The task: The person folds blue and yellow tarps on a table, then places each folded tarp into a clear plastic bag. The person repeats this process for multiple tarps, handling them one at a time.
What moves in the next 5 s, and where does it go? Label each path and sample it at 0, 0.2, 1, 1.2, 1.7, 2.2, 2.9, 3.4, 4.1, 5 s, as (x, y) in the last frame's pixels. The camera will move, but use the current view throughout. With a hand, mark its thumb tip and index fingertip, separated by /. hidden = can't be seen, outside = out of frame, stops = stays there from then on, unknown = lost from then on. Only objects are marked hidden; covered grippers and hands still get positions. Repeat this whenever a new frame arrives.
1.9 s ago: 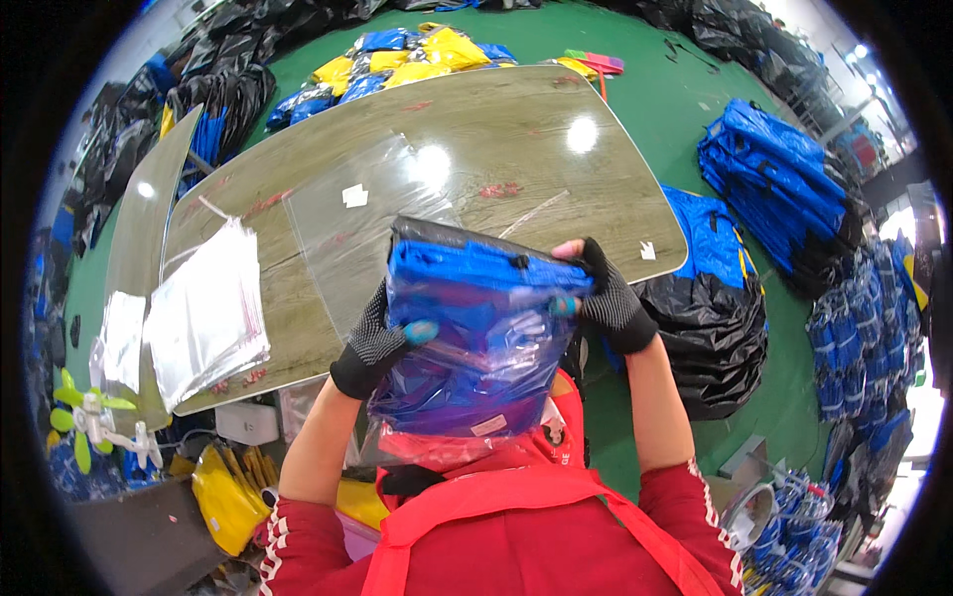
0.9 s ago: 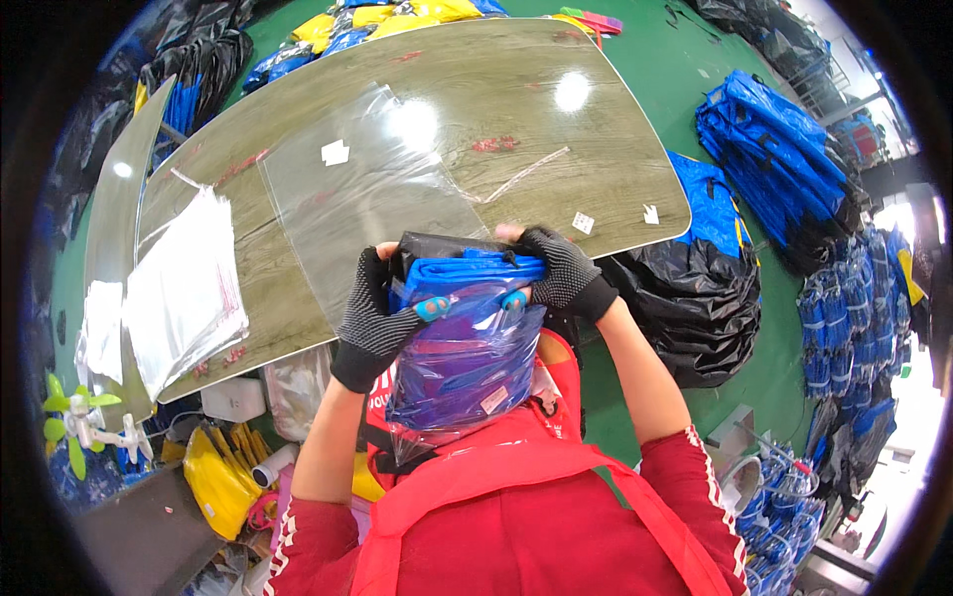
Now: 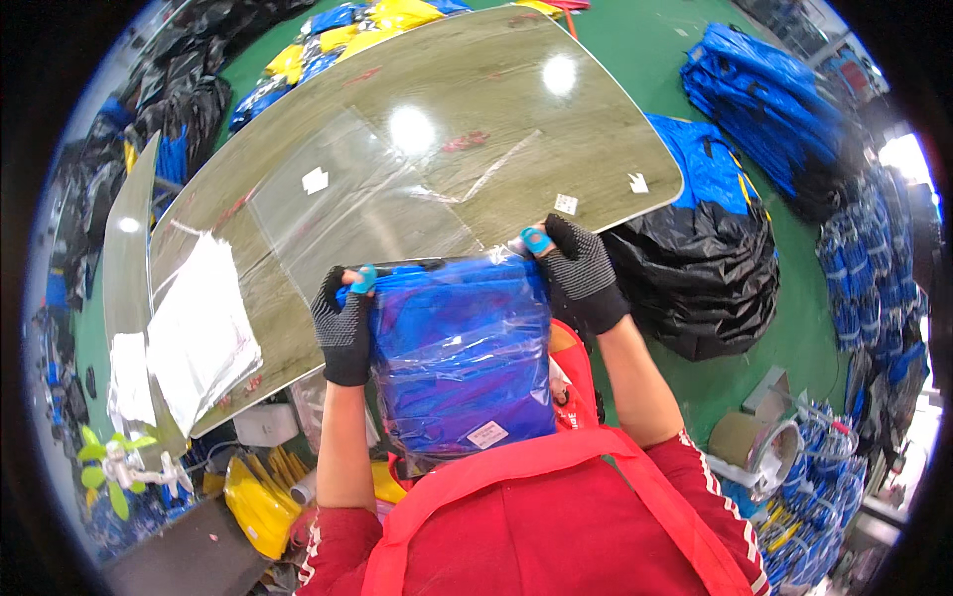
folded blue and black tarp: (462, 355) (467, 356) (475, 366) (481, 367) (468, 370) (465, 365) (494, 384) (496, 386) (464, 356) (473, 261)
clear plastic bag: (462, 365) (471, 381) (474, 376) (478, 375) (466, 377) (464, 370) (491, 392) (493, 388) (464, 356) (467, 234)
left hand: (368, 270)/(367, 285) (408, 286)/(395, 241) (438, 342)/(442, 297) (442, 344)/(447, 315) (412, 354)/(423, 323) (408, 319)/(409, 310) (471, 337)/(474, 325) (465, 326)/(463, 312) (389, 304)/(383, 279) (296, 170)/(327, 52)
right hand: (524, 230)/(522, 241) (470, 331)/(463, 249) (488, 303)/(477, 250) (497, 304)/(484, 251) (484, 296)/(475, 249) (476, 276)/(464, 240) (545, 334)/(525, 281) (543, 334)/(519, 278) (521, 270)/(512, 259) (448, 47)/(433, 54)

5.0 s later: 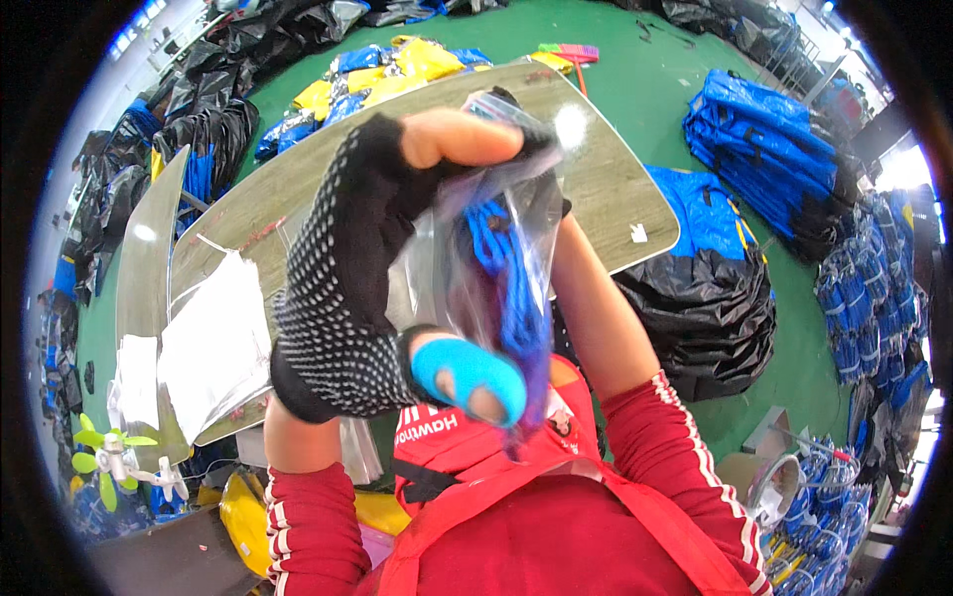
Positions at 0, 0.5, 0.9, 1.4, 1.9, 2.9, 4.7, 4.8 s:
folded blue and black tarp: (499, 291) (503, 211) (475, 223) (480, 348) (487, 355) (462, 383) hidden hidden
clear plastic bag: (494, 268) (504, 184) (475, 198) (474, 323) (484, 333) (461, 371) hidden hidden
blue and black tarp with straps: (703, 246) (703, 246) (703, 246) (703, 246) (703, 246) (703, 246) (696, 91) (655, 82)
left hand: (390, 199)/(413, 115) (375, 103)/(397, 117) (348, 124)/(373, 140) (379, 234)/(395, 227) (388, 250)/(401, 235) (366, 289)/(374, 262) (407, 312)/(420, 309) (369, 271)/(404, 269)
right hand: (481, 110)/(467, 114) (703, 95)/(592, 47) (610, 100)/(600, 90) (504, 199)/(500, 185) (439, 188)/(448, 182) (545, 262)/(535, 251) (753, 145)/(751, 138) (745, 206)/(743, 188)

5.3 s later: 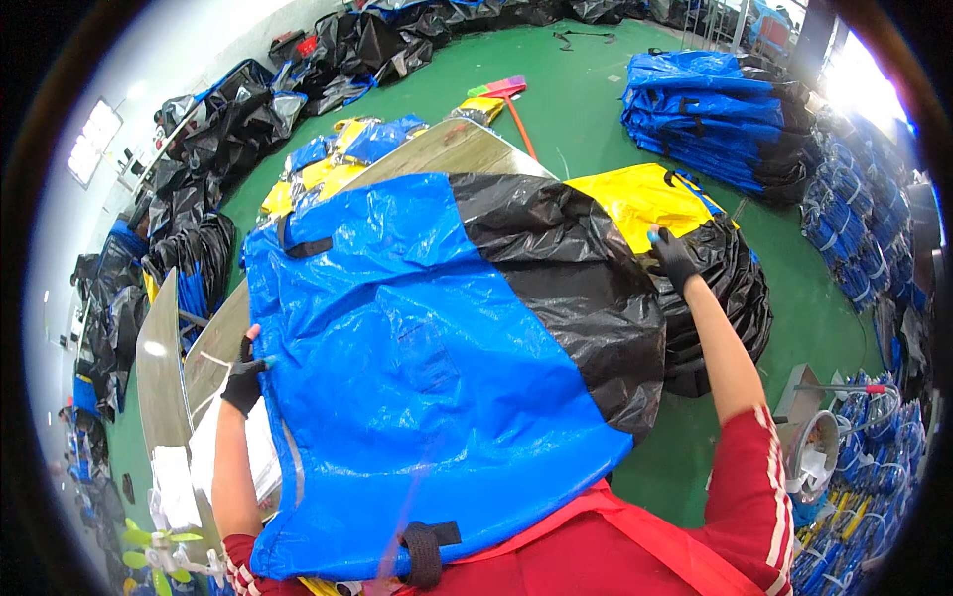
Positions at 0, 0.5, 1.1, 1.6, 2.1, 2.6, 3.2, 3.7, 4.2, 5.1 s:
blue and black tarp with straps: (439, 350) (440, 339) (418, 360) (402, 359) (382, 373) (386, 356) (430, 345) (404, 342) (399, 337) (452, 368)
left hand: (262, 361)/(255, 326) (295, 369)/(278, 365) (262, 375)/(242, 366) (444, 302)/(431, 270) (416, 345)/(410, 327) (419, 346)/(399, 312) (430, 339)/(392, 293) (493, 359)/(485, 309) (493, 337)/(480, 292) (489, 341)/(486, 304)
right hand: (648, 244)/(647, 244) (601, 252)/(591, 244) (584, 244)/(589, 240) (469, 246)/(465, 255) (462, 265)/(461, 258) (429, 251)/(448, 241) (564, 211)/(576, 194) (442, 178)/(453, 157) (451, 158)/(459, 124) (661, 418)/(665, 409)

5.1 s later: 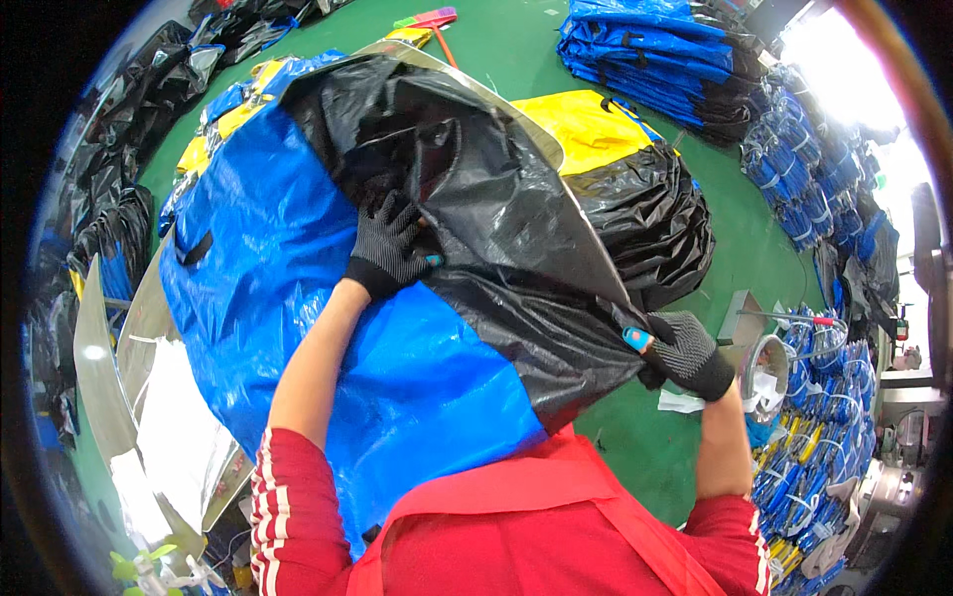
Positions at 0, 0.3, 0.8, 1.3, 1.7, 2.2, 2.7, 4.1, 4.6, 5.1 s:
blue and black tarp with straps: (387, 298) (364, 314) (332, 305) (352, 296) (316, 270) (303, 276) (320, 268) (316, 263) (328, 293) (356, 292)
left hand: (424, 264)/(420, 224) (358, 311)/(330, 273) (278, 531)/(277, 530) (200, 366)/(200, 367) (280, 277)/(256, 244) (317, 246)/(287, 216) (278, 263)/(247, 244) (375, 254)/(361, 203) (342, 340)/(341, 303) (141, 385)/(143, 380)
right hand: (628, 330)/(628, 321) (366, 227)/(341, 172) (428, 191)/(411, 138) (427, 193)/(408, 146) (360, 125)/(361, 107) (372, 105)/(359, 89) (409, 53)/(426, 40) (329, 72)/(333, 61) (396, 220)/(377, 224) (487, 96)/(485, 86)

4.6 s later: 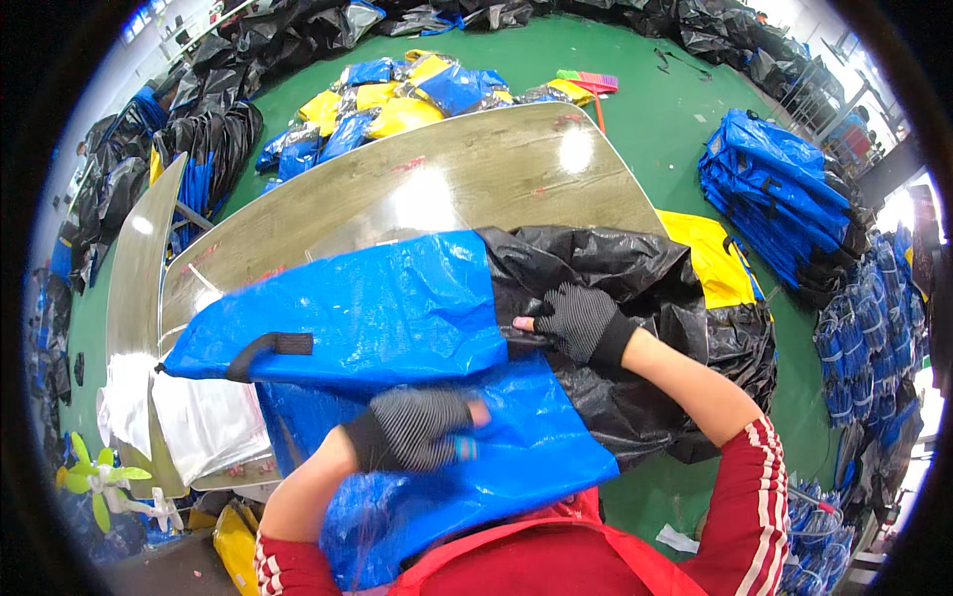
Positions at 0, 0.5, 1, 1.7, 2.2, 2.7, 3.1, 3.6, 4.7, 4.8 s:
blue and black tarp with straps: (447, 365) (462, 361) (453, 331) (447, 349) (435, 283) (449, 356) (444, 365) (450, 358) (484, 359) (476, 348)
left hand: (458, 432)/(466, 392) (186, 330)/(189, 323) (255, 292)/(248, 289) (263, 296)/(233, 288) (523, 401)/(548, 354) (376, 352)/(373, 303) (314, 358)/(294, 288) (402, 277)/(395, 239) (597, 388)/(624, 358) (577, 385)/(608, 362)
right hand: (543, 327)/(522, 320) (666, 235)/(664, 220) (682, 237)/(675, 242) (673, 217)/(676, 182) (547, 89)/(549, 80) (566, 302)/(541, 280) (527, 287)/(499, 252) (547, 271)/(548, 226) (625, 408)/(630, 390) (602, 339)/(612, 332)

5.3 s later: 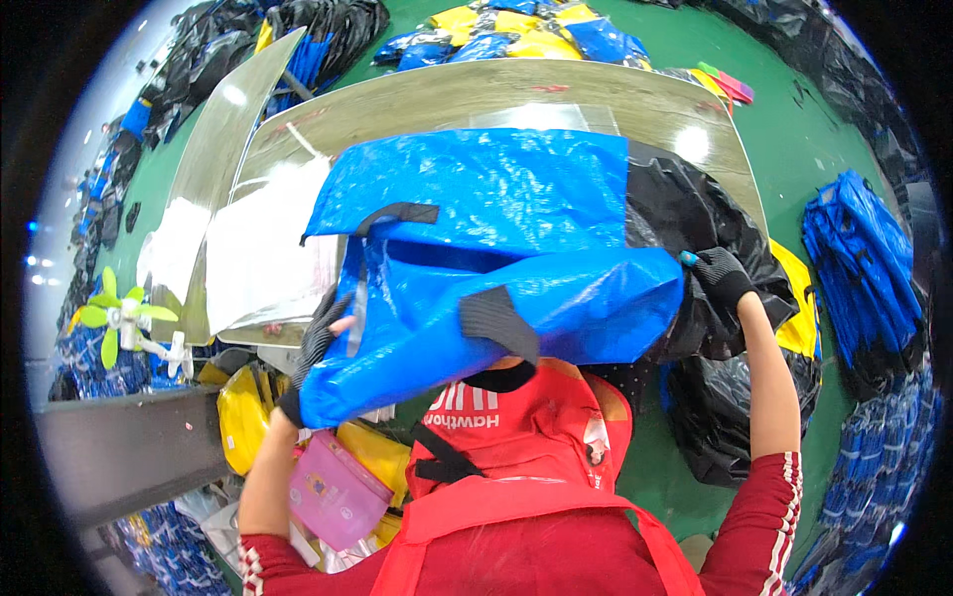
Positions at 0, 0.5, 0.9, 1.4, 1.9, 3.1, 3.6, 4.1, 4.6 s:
blue and black tarp with straps: (514, 261) (546, 268) (543, 262) (558, 261) (552, 263) (556, 270) (583, 272) (602, 274) (566, 271)
left hand: (341, 339)/(346, 312) (313, 299)/(315, 290) (442, 254)/(439, 208) (546, 270)/(565, 242) (498, 285)/(525, 263) (460, 247)/(438, 192) (562, 245)/(558, 194) (659, 330)/(679, 276) (616, 314)/(641, 264)
right hand: (683, 255)/(695, 269) (681, 259)/(686, 252) (635, 256)/(647, 252) (649, 348)/(640, 323) (639, 229)/(661, 229) (678, 261)/(686, 269) (672, 260)/(682, 272) (747, 322)/(773, 313) (673, 296)/(702, 263)

